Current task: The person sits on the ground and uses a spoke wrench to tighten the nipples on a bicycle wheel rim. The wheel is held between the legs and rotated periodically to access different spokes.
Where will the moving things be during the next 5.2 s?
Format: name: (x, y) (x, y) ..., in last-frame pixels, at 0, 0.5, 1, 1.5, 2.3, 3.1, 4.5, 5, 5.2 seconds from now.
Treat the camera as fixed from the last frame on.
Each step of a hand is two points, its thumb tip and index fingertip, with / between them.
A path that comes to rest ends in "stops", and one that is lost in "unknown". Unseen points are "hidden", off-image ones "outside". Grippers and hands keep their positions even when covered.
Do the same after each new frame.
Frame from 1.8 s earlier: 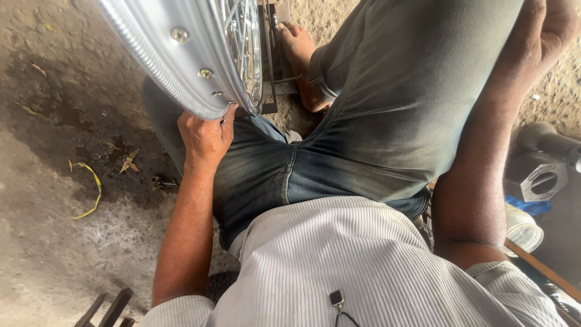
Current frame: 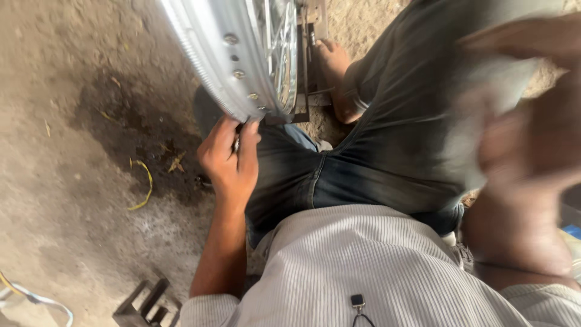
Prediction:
silver spoked wheel: (245, 50) (246, 16) outside outside outside outside outside outside outside
small metal spoke wrench: (236, 144) (280, 178) hidden hidden outside outside (276, 20) outside (290, 4)
left hand: (251, 118)/(248, 110) (256, 183)/(274, 150) (187, 37)/outside (214, 10)/outside (198, 1)/outside outside (213, 21)/outside (219, 38)/outside (223, 40)/outside
right hand: (464, 115)/(523, 60) (295, 203)/(277, 147) (379, 29)/(373, 14) outside outside (292, 10)/outside (281, 50)/(270, 34) (296, 2)/outside (298, 12)/(289, 4)

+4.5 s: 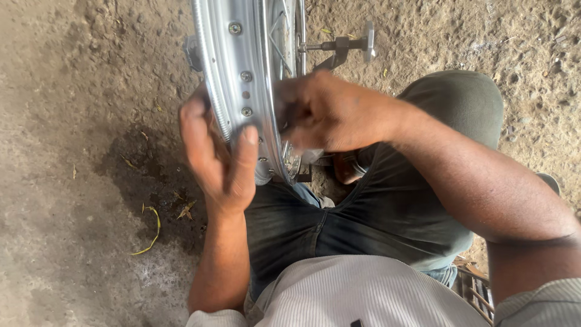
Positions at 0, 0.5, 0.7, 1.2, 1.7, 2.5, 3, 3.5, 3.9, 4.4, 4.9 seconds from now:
silver spoked wheel: (256, 68) (251, 74) (256, 72) (254, 52) (257, 50) (260, 40) (258, 37) (258, 37) (257, 41) (257, 41) (255, 46)
small metal spoke wrench: (289, 123) (296, 111) (299, 113) (295, 97) (297, 99) (297, 123) (300, 119) (308, 111) (302, 92) (288, 137) (298, 92)
left hand: (247, 131)/(220, 94) (248, 135)/(252, 100) (250, 135)/(256, 102) (253, 140)/(262, 108) (251, 131)/(270, 115) (251, 133)/(241, 91) (256, 150)/(254, 131) (255, 145)/(254, 128) (256, 147)/(252, 135) (256, 146)/(255, 132) (258, 150)/(256, 135)
right hand: (292, 143)/(284, 131) (303, 113)/(296, 105) (305, 119)/(298, 113) (288, 101)/(299, 93) (303, 102)/(304, 99) (319, 142)/(302, 134) (293, 133)/(291, 120) (299, 125)/(303, 109) (295, 109)/(294, 89) (284, 150)/(284, 139) (289, 118)/(289, 93)

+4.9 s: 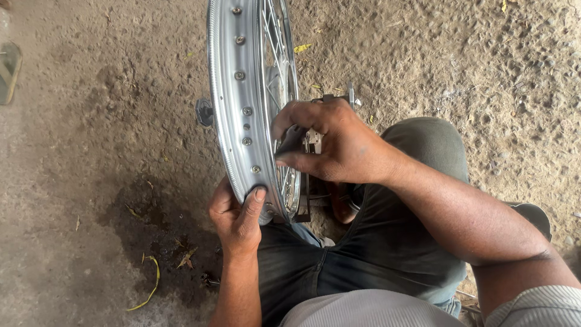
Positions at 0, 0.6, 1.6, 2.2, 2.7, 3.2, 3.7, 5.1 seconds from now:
silver spoked wheel: (255, 107) (254, 109) (258, 98) (260, 93) (257, 90) (267, 92) stops
small metal spoke wrench: (290, 143) (286, 174) (302, 162) (293, 172) (281, 177) (286, 165) (292, 166) (288, 153)
left hand: (259, 192)/(257, 179) (253, 182)/(249, 166) (259, 189)/(260, 174) (254, 188)/(255, 176) (249, 191)/(248, 182) (246, 185)/(240, 172) (258, 180)/(253, 157) (255, 180)/(257, 159)
right hand: (284, 163)/(284, 143) (283, 185)/(277, 177) (293, 178)/(288, 165) (304, 178)/(309, 169) (287, 190)/(284, 180) (287, 178)/(291, 163) (295, 177)/(299, 156) (284, 156)/(289, 153)

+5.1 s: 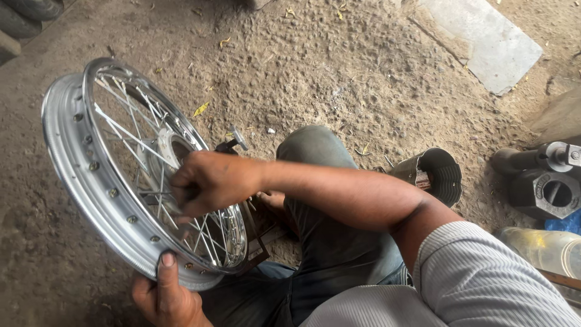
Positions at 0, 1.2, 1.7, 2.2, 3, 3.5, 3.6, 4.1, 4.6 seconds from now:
small metal spoke wrench: (183, 218) (196, 238) (190, 223) (185, 220) (199, 242) (185, 220) (182, 211) (200, 246) (200, 226)
left hand: (166, 256)/(167, 235) (154, 251)/(154, 236) (164, 255)/(163, 241) (174, 260)/(173, 238) (169, 246)/(141, 206) (173, 254)/(162, 227) (172, 254)/(169, 233) (162, 250)/(146, 217) (171, 261)/(166, 246)
right hand: (179, 223)/(185, 218) (205, 259)/(210, 255) (208, 223)/(207, 219) (183, 223)/(172, 219) (213, 259)/(211, 250) (179, 221)/(179, 218) (171, 214)/(172, 208) (209, 260)/(204, 255) (225, 224)/(220, 224)

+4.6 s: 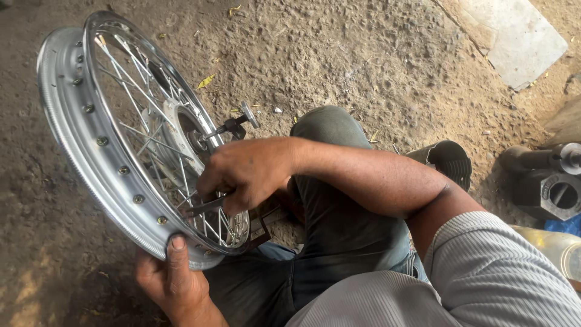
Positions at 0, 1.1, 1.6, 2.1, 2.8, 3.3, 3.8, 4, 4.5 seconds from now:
small metal spoke wrench: (205, 206) (203, 214) (183, 197) (186, 185) (178, 189) (198, 208) (198, 210) (198, 220) (208, 216)
left hand: (174, 241)/(168, 225) (170, 235)/(170, 225) (176, 239)/(169, 222) (174, 233)/(175, 223) (172, 234)/(171, 224) (170, 241)/(165, 228) (189, 246)/(194, 227) (187, 246)/(195, 235) (190, 245)/(189, 235)
right hand: (233, 206)/(226, 205) (217, 225)/(208, 206) (185, 205)/(157, 173) (181, 189)/(157, 164) (185, 194)/(167, 171) (209, 219)/(203, 204) (206, 214)/(199, 203) (205, 224)/(203, 210) (217, 218)/(217, 212)

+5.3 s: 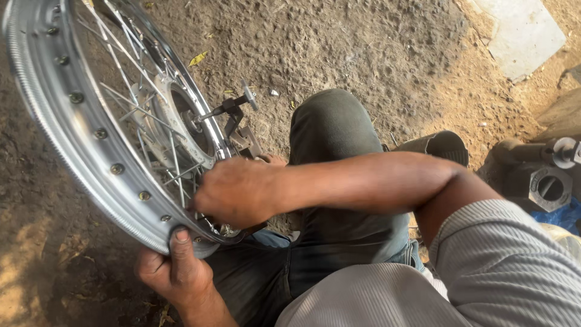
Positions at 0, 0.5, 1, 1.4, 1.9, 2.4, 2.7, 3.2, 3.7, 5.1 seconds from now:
silver spoked wheel: (127, 116) (133, 116) (132, 120) (129, 123) (134, 121) (134, 113) (131, 115) (133, 117) (135, 117) (136, 124)
small metal spoke wrench: (200, 212) (203, 204) (174, 174) (205, 216) (164, 173) (185, 170) (194, 188) (208, 201) (216, 197) (210, 201)
left hand: (180, 233)/(181, 224) (181, 235)/(168, 220) (181, 235)/(190, 225) (173, 234)/(170, 204) (177, 234)/(181, 213) (177, 232)/(183, 211) (177, 232)/(186, 219) (178, 238)/(153, 217) (184, 237)/(181, 211) (175, 231)/(147, 184)
right hand: (219, 210)/(224, 209) (214, 206)/(216, 197) (181, 196)/(176, 182) (216, 229)/(205, 224) (172, 192)/(161, 176) (174, 173)/(164, 145) (194, 193)/(198, 176) (228, 210)/(227, 201) (214, 207)/(221, 205) (231, 197)/(229, 188)

